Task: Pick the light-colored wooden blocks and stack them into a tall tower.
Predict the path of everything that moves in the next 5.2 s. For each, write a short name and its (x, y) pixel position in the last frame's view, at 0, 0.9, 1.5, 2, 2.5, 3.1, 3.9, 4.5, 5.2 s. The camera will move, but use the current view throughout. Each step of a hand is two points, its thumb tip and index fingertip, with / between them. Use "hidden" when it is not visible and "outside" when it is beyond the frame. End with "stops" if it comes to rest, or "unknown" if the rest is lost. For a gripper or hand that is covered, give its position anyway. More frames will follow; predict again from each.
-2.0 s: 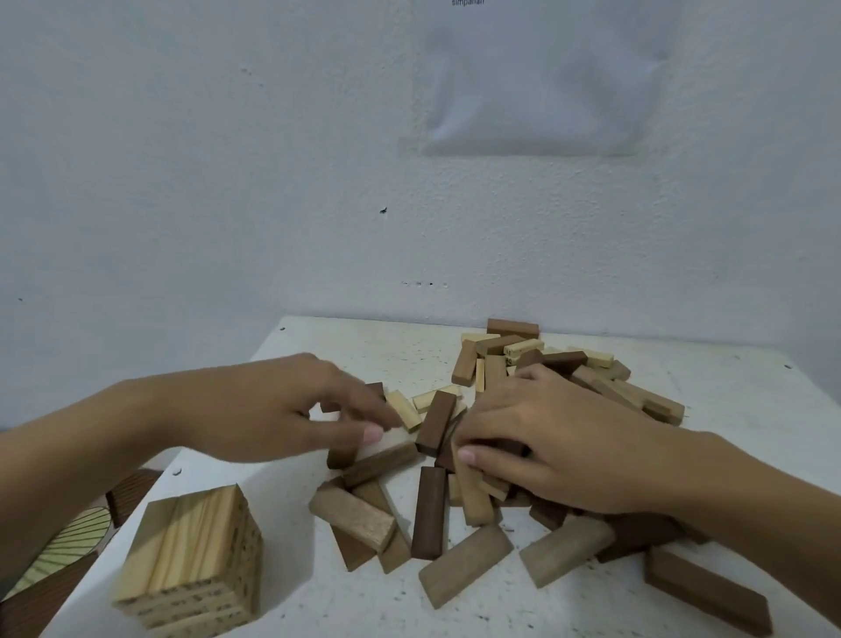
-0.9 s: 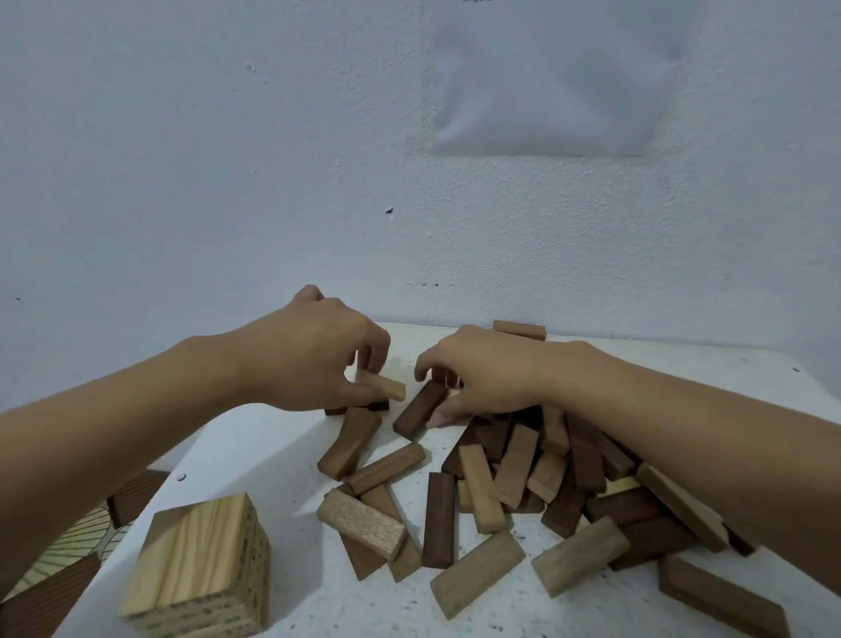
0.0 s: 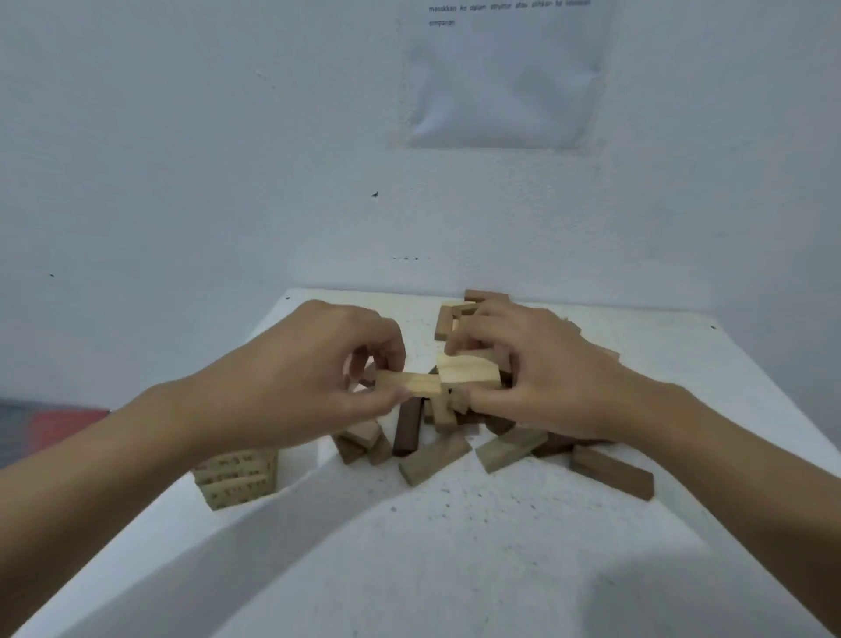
light wooden block: (407, 383) (482, 569) (479, 571) (495, 543) (487, 523) (485, 523) (489, 529) (475, 526) (208, 396)
pair of light wooden blocks: (468, 370) (514, 553) (509, 559) (498, 572) (499, 556) (498, 554) (502, 561) (492, 558) (214, 427)
left hand: (416, 386)/(401, 383) (499, 611)/(489, 548) (502, 610)/(495, 541) (503, 619)/(486, 540) (490, 583)/(490, 539) (495, 587)/(496, 541) (495, 590)/(498, 541) (490, 594)/(489, 532) (196, 465)/(207, 407)
right hand: (458, 389)/(446, 359) (536, 558)/(508, 555) (537, 565)/(505, 546) (504, 600)/(493, 486) (517, 576)/(503, 503) (514, 572)/(512, 510) (506, 586)/(488, 497) (504, 580)/(493, 525) (242, 448)/(240, 404)

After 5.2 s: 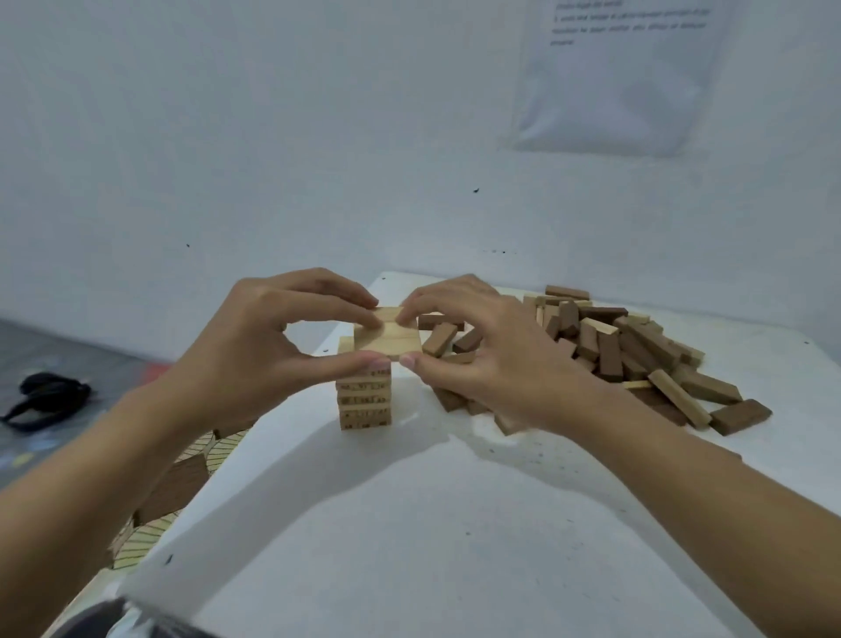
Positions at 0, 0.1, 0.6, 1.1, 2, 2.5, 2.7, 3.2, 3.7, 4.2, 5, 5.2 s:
light wooden block: (388, 314) (373, 313) (364, 327) stops
pair of light wooden blocks: (388, 339) (372, 334) (364, 346) (361, 352) stops
left hand: (382, 361)/(378, 327) (365, 352)/(366, 322) (358, 363)/(361, 339) (361, 369)/(359, 333) (341, 376)/(339, 331) (340, 378)/(346, 336) (340, 376)/(348, 336) (341, 377)/(347, 337) (332, 364)/(327, 312) (437, 405)/(457, 393) (564, 327)/(577, 320) (552, 298)/(552, 295)
right hand: (404, 360)/(401, 328) (385, 349)/(381, 323) (375, 359)/(371, 334) (377, 362)/(373, 328) (383, 362)/(392, 324) (383, 365)/(387, 328) (383, 366)/(387, 329) (381, 364)/(385, 331) (404, 340)/(398, 313) (523, 389)/(511, 394) (633, 333)/(617, 331) (630, 310)/(606, 314)

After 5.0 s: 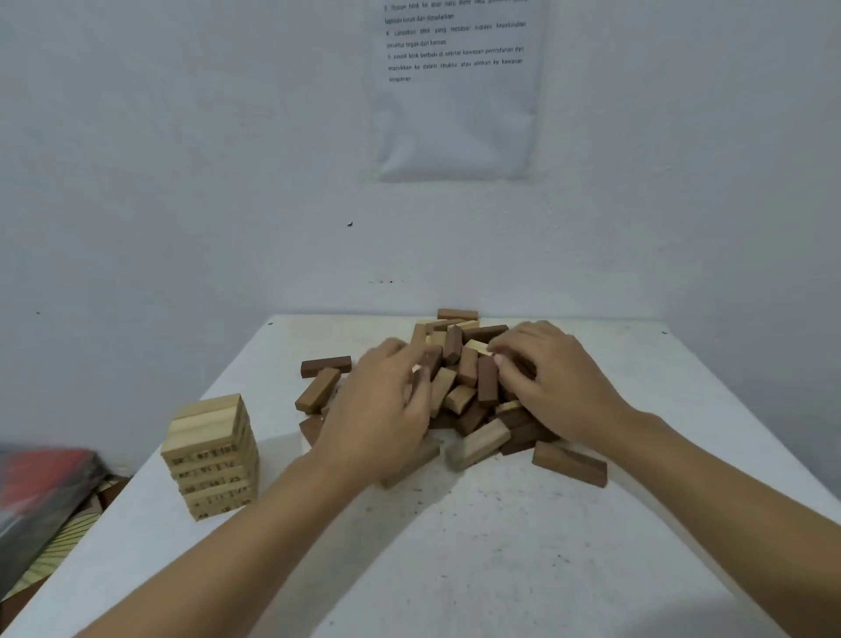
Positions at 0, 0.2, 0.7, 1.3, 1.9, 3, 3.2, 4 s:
light wooden block: (422, 341) (422, 339) (422, 334) (418, 344) (425, 331) (437, 522) (436, 520) (434, 515)
light wooden block: (478, 347) (478, 347) (476, 346) (482, 350) (493, 343) (459, 511) stops
left hand: (426, 364)/(442, 352) (427, 328)/(431, 323) (425, 329)/(436, 326) (431, 366)/(425, 336) (443, 346)/(426, 313) (442, 567)/(438, 498) (438, 559)/(437, 495) (437, 548)/(437, 488)
right hand: (499, 356)/(487, 355) (499, 331)/(482, 336) (498, 346)/(490, 362) (481, 347)/(477, 340) (508, 343)/(485, 330) (477, 468)/(436, 468) (460, 362)/(441, 357) (463, 330)/(454, 329)

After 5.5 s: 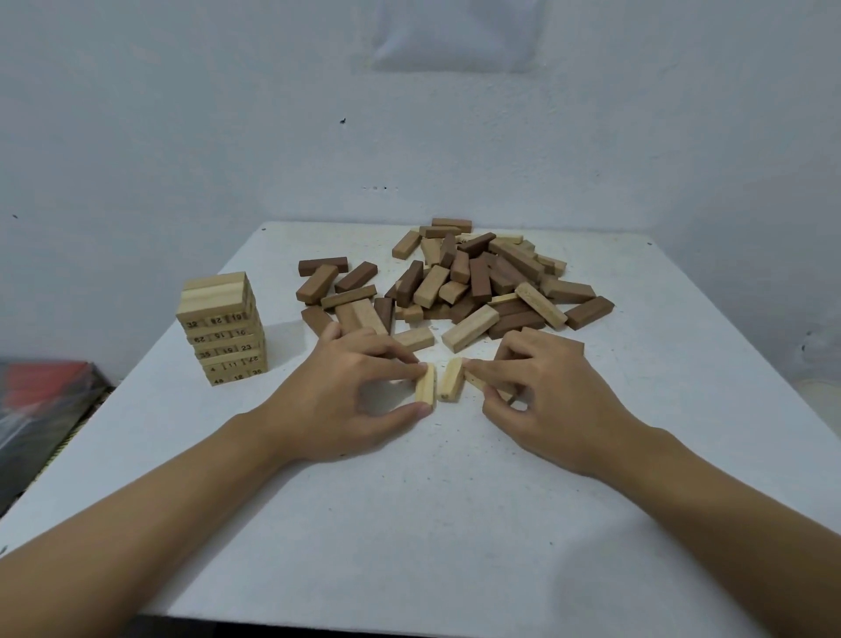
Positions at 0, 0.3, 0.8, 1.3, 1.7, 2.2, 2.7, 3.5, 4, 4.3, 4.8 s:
light wooden block: (424, 387) (429, 385) (437, 383) (438, 387) (439, 389) (436, 391) (344, 343) (183, 280) (182, 286) stops
light wooden block: (452, 378) (452, 378) (454, 380) (456, 386) (456, 389) (454, 392) (367, 343) (207, 279) stops
light wooden block: (484, 384) (490, 378) (472, 382) (475, 386) (475, 388) (471, 391) (389, 343) (233, 277) (236, 283) stops
left hand: (431, 405)/(430, 369) (434, 405)/(435, 366) (445, 406)/(440, 363) (445, 413)/(445, 364) (447, 416)/(446, 365) (452, 420)/(446, 375) (363, 375)/(358, 318) (194, 298)/(212, 267) (179, 311)/(177, 251) (192, 330)/(183, 270) (187, 324)/(209, 283)
right hand: (484, 385)/(459, 366) (476, 373)/(467, 365) (467, 405)/(455, 353) (464, 416)/(452, 348) (465, 414)/(450, 358) (460, 417)/(448, 365) (375, 374)/(364, 321) (215, 302)/(218, 271) (239, 294)/(252, 253) (228, 311)/(243, 272) (232, 310)/(242, 276)

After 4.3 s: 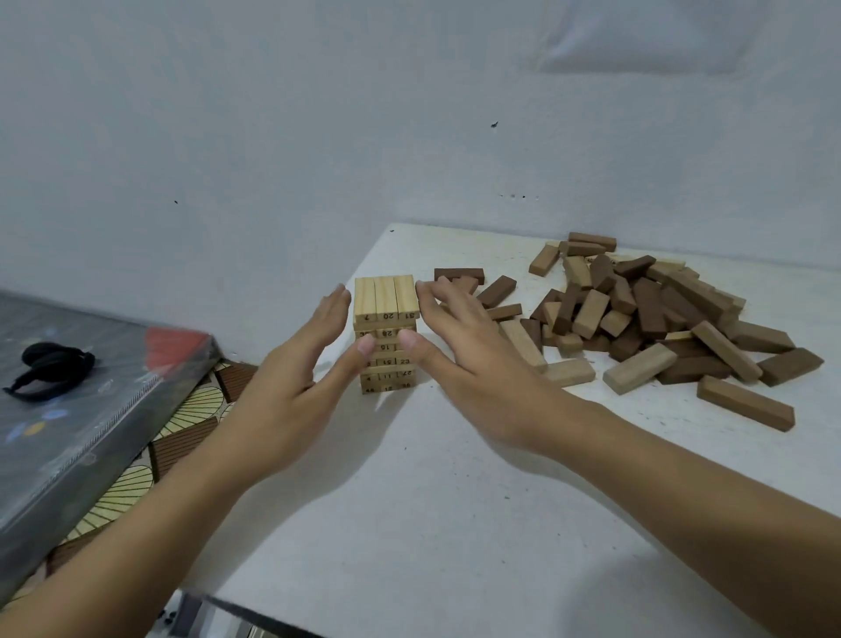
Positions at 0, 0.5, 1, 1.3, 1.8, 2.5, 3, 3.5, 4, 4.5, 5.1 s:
light wooden block: hidden hidden hidden hidden hidden hidden hidden hidden (582, 238) (578, 230) (574, 220)
left hand: (370, 343)/(362, 278) (363, 336)/(379, 292) (362, 335)/(367, 281) (361, 336)/(368, 282) (337, 372)/(342, 376) (631, 270)/(622, 267) (591, 206)/(588, 232) (609, 201)/(585, 251) (571, 223)/(550, 257) (579, 228)/(562, 264) (566, 222)/(584, 222)
right hand: (404, 327)/(408, 283) (405, 325)/(404, 287) (410, 322)/(397, 296) (411, 320)/(406, 285) (474, 344)/(466, 349) (706, 271)/(687, 273) (631, 215)/(608, 227) (606, 229)/(593, 248) (622, 242)/(604, 263) (602, 263)/(601, 260) (601, 251)/(603, 251)

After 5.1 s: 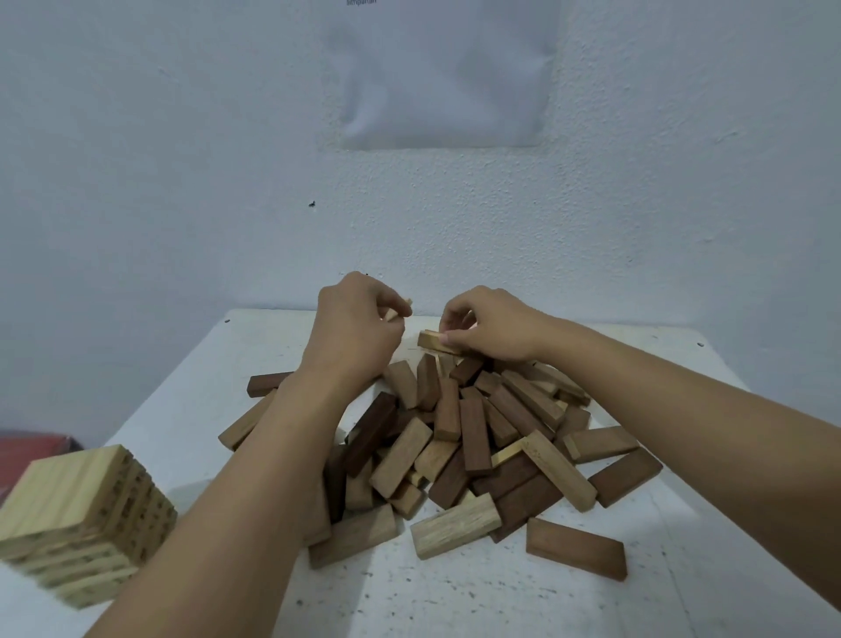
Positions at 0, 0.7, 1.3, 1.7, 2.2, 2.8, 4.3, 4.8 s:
light wooden block: (396, 312) (415, 597) outside outside outside outside outside (419, 617)
light wooden block: (439, 343) (481, 599) outside outside outside outside outside outside
light wooden block: (507, 453) (507, 453) (507, 453) (504, 484) (498, 531) (490, 604) outside outside
left hand: (387, 315)/(407, 313) (428, 604)/(439, 581) outside/(429, 630) outside/(441, 625) outside/(442, 616) outside/(441, 621) outside/(438, 635) outside
right hand: (440, 337)/(443, 337) (489, 581)/(464, 553) (451, 617)/(455, 586) (501, 468)/(493, 461) (482, 465)/(496, 469) (481, 574)/(460, 564) outside outside/(473, 585)

